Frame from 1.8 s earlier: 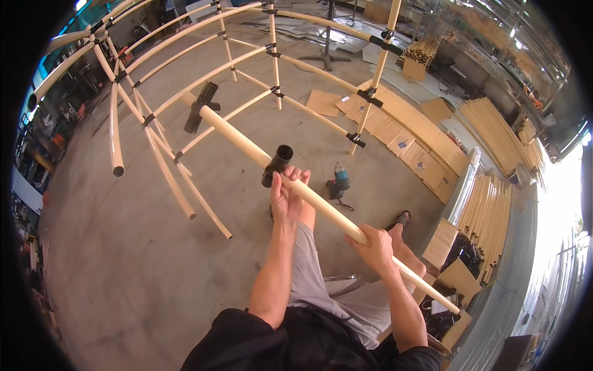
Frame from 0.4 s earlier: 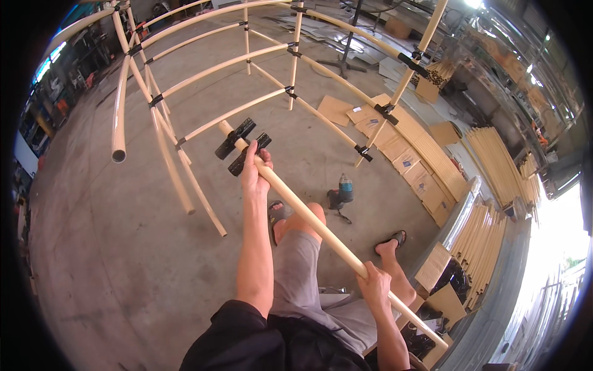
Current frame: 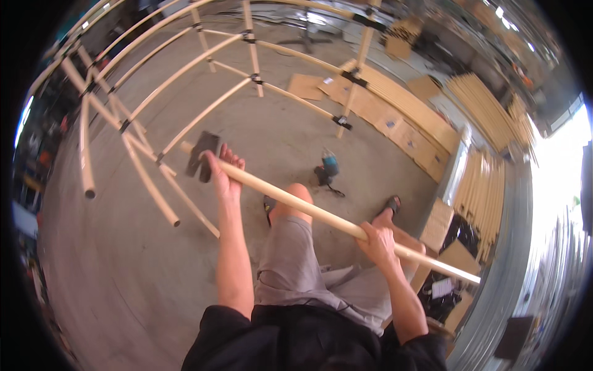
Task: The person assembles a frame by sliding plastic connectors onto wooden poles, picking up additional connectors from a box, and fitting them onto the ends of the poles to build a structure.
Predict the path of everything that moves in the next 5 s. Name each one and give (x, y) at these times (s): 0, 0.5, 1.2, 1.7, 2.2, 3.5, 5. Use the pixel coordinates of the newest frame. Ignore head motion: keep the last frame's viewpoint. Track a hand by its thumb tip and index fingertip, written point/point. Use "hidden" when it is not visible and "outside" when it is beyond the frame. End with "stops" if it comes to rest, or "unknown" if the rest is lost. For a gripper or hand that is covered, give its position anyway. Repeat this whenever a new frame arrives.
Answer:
long beige pole: (310, 211) (383, 239) (386, 252) (389, 253) (306, 229) (302, 253) (379, 254)
black pipe connector: (199, 153) (214, 191) (241, 185) (261, 201) (203, 187) (205, 187) (246, 206)
black pipe connector: (209, 158) (201, 194) (224, 185) (264, 209) (214, 190) (214, 193) (251, 215)
left hand: (206, 151)/(223, 149) (213, 181)/(228, 187) (243, 206)/(232, 196) (341, 244)/(346, 232) (349, 250)/(348, 242) (353, 263)/(360, 248) (333, 247)/(343, 237)
right hand: (357, 236)/(361, 230) (352, 238)/(355, 236) (348, 244)/(350, 241) (428, 307)/(433, 307) (417, 304)/(426, 299) (455, 320)/(438, 323) (435, 293)/(429, 289)

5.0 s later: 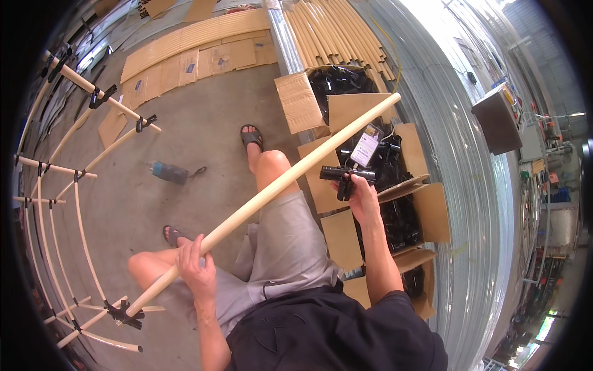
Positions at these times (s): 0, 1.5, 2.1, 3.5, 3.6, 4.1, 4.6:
long beige pole: (252, 206) (197, 255) (201, 257) (259, 213) stops
black pipe connector: (347, 178) (362, 172) (367, 161) (350, 139) stops
left hand: (206, 250)/(201, 237) (216, 248)/(209, 233) (225, 250)/(212, 234) (217, 252)/(208, 239) stops
right hand: (356, 175)/(347, 175) (372, 159)/(359, 158) (385, 147)/(373, 148) (348, 138)/(351, 134) (348, 138)/(352, 132) (343, 134)/(360, 138) (340, 153)/(352, 135)

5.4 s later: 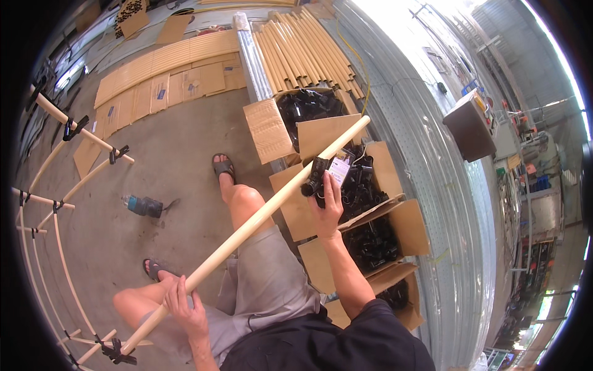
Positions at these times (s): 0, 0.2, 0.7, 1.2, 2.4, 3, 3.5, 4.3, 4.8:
long beige pole: (243, 234) (245, 229) (253, 225) (250, 222) (243, 233) (200, 264) (185, 286) (227, 243) (232, 249)
black pipe connector: (315, 177) (315, 173) (389, 148) (367, 124) (354, 119) (271, 174) (205, 252) (197, 253) (174, 283)
left hand: (192, 290)/(182, 278) (192, 288)/(182, 276) (192, 289)/(182, 277) (187, 291)/(177, 279) (187, 296)/(176, 284) (190, 286)/(178, 275) (215, 278)/(185, 254) (204, 252)/(190, 247) (176, 288)/(168, 281)
right hand: (313, 193)/(327, 173) (308, 184)/(324, 166) (388, 144)/(389, 144) (370, 116)/(365, 121) (354, 123)/(353, 120) (279, 186)/(275, 169) (219, 265)/(211, 242) (219, 254)/(209, 242) (222, 262)/(212, 253)

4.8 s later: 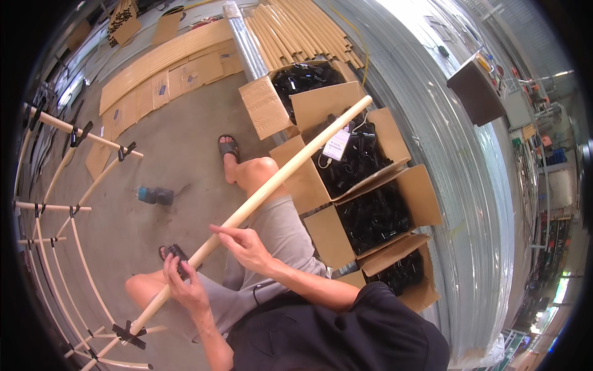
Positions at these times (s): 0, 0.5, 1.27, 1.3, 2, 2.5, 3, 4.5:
long beige pole: (232, 224) (245, 212) (251, 199) (252, 199) (247, 198) stops
black pipe connector: (126, 337) (125, 335) (119, 326) (119, 325) hidden hidden hidden (121, 333)
black pipe connector: (132, 335) (131, 333) (125, 325) (125, 324) hidden hidden hidden (127, 331)
black pipe connector: (178, 261) (175, 255) (170, 251) (169, 251) (165, 262) stops
black pipe connector: hidden (369, 142) (393, 133) (395, 135) (375, 125) (374, 114) (371, 97) (358, 92)
left hand: (179, 265)/(171, 259) (207, 265)/(197, 253) (191, 263)/(191, 240) (191, 264)/(191, 241) (187, 272)/(186, 249) stops
right hand: (220, 236)/(212, 229) (356, 150)/(361, 154) (389, 141)/(389, 140) (387, 139)/(388, 138) (367, 132)/(371, 116) (370, 113)/(371, 109) (375, 90)/(371, 94) (359, 90)/(351, 95)

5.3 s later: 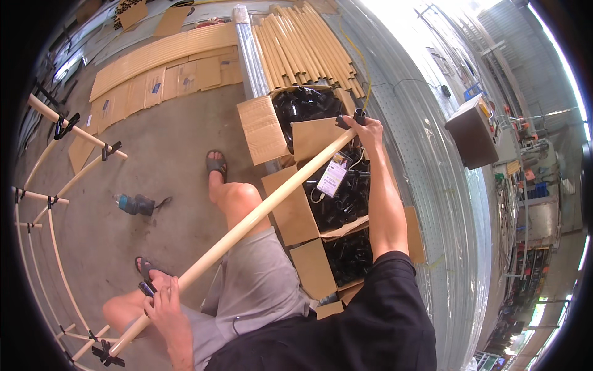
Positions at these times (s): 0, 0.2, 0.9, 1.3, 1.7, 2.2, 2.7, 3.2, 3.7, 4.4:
long beige pole: (238, 232) (237, 236) (227, 232) (225, 237) (229, 240) (230, 229) (226, 233) (224, 235) (224, 235) (231, 235)
black pipe connector: (105, 355) (104, 358) (111, 361) (111, 361) (114, 367) hidden hidden hidden hidden hidden
black pipe connector: (111, 354) (110, 356) (116, 359) (116, 359) (120, 365) hidden hidden hidden hidden hidden
black pipe connector: (352, 120) (353, 125) (259, 195) (256, 201) (252, 213) (246, 208) (246, 209) (246, 209) (247, 209) (252, 211)
black pipe connector: hidden hidden hidden hidden hidden (385, 188) (349, 188) (360, 177) (330, 182) (359, 139)
right hand: (347, 117)/(353, 124) (350, 126)/(352, 127) (265, 208)/(267, 190) (370, 196)/(378, 194) (383, 199)/(384, 198) (389, 199)/(385, 188) (369, 185)/(348, 174) (351, 170)/(340, 179) (334, 168)/(325, 174) (354, 147)/(355, 149)

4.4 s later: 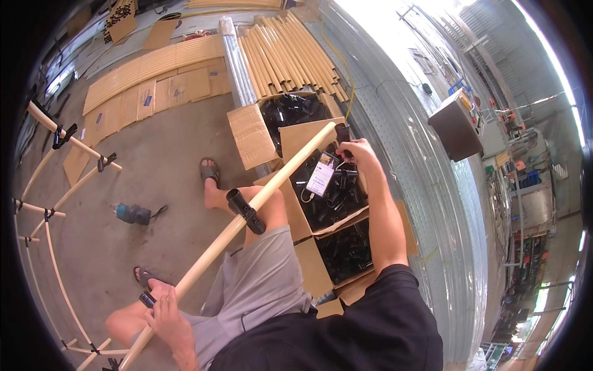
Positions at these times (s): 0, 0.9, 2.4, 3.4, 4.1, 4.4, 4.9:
long beige pole: (227, 236) (225, 237) (182, 289) (195, 260) (173, 279) (167, 314) outside
black pipe connector: hidden hidden outside (124, 363) outside hidden hidden
black pipe connector: hidden hidden outside (125, 357) outside hidden hidden
black pipe connector: (148, 301) (148, 300) (157, 305) (188, 255) (158, 310) (164, 361) hidden
black pipe connector: (246, 211) (245, 209) (230, 222) (273, 174) (262, 168) (238, 168) (141, 331)
black pipe connector: (344, 139) (338, 119) (320, 133) (318, 120) (329, 89) (298, 76) (149, 195)
left hand: (175, 308)/(169, 290) (175, 306)/(171, 290) (183, 302)/(174, 282) (196, 327)/(189, 321) (162, 302)/(162, 295) (161, 358)/(158, 338) unknown
right hand: (339, 147)/(341, 149) (329, 111)/(345, 121) (316, 126)/(324, 116) (310, 122)/(315, 119) (324, 93)/(325, 91) (291, 80)/(290, 79) (152, 198)/(148, 188)

